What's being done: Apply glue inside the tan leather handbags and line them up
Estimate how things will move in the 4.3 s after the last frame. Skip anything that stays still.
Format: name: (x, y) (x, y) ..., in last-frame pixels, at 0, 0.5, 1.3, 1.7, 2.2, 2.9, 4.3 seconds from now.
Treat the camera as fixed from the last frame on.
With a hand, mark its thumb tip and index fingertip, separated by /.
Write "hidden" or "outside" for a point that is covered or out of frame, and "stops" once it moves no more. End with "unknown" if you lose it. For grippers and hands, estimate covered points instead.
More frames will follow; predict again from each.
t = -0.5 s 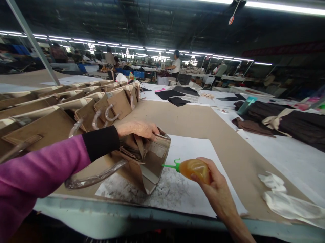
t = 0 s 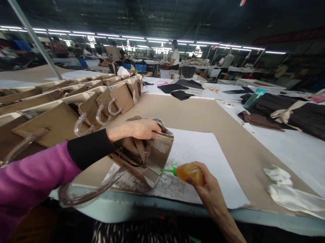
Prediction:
tan leather handbag: (142, 154) (139, 156) (135, 160) (135, 161) (133, 162) stops
glue bottle with green nozzle: (189, 174) (188, 177) (187, 154) (186, 157) (185, 162) (182, 177) (182, 201)
right hand: (187, 175)/(191, 166) (191, 175)/(191, 169) (188, 152)/(191, 147) (187, 155)/(189, 151) (186, 159)/(187, 156) (183, 174)/(184, 169) (184, 195)/(184, 190)

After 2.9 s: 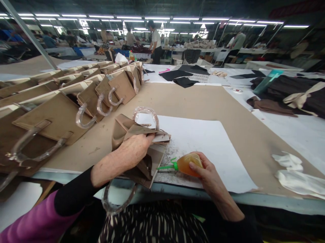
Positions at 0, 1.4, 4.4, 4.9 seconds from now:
tan leather handbag: (138, 152) (138, 152) hidden (163, 157)
glue bottle with green nozzle: (188, 165) (190, 187) hidden (276, 167)
right hand: (190, 162)/(190, 157) (192, 182)/(192, 176) unknown

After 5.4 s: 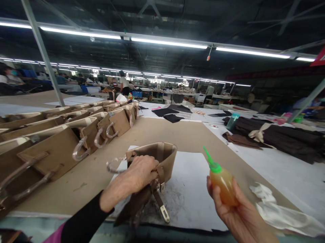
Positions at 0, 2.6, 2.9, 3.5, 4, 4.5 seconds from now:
tan leather handbag: (150, 177) (144, 185) (131, 188) (133, 188) stops
glue bottle with green nozzle: (223, 185) (211, 178) (207, 170) (197, 162) stops
left hand: (154, 174)/(152, 177) (159, 144)/(156, 145) (153, 157)/(152, 157) (155, 159)/(153, 158) stops
right hand: (228, 184)/(222, 172) (213, 174)/(204, 168) (206, 169)/(210, 157) (197, 164)/(202, 153) stops

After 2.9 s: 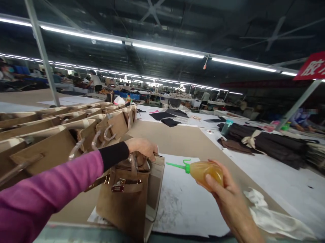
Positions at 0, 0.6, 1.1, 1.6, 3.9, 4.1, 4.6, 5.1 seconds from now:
tan leather handbag: (131, 192) (132, 193) (133, 191) (134, 192) (128, 179) (128, 179) (126, 181) (124, 187)
glue bottle with green nozzle: (205, 173) (196, 166) (197, 166) (197, 166) (179, 182) (177, 179) (174, 177) (173, 183)
left hand: (153, 160)/(151, 161) (154, 163)/(153, 161) (156, 163)/(154, 163) (155, 162)/(154, 162) (143, 170)/(144, 162) (143, 167)/(141, 165) (141, 174)/(140, 169) (132, 186)/(138, 174)
right hand: (205, 173)/(208, 162) (196, 168)/(200, 158) (197, 169)/(202, 158) (196, 170)/(201, 159) (180, 178)/(181, 177) (176, 178)/(179, 174) (172, 177)/(176, 171) (173, 182)/(176, 178)

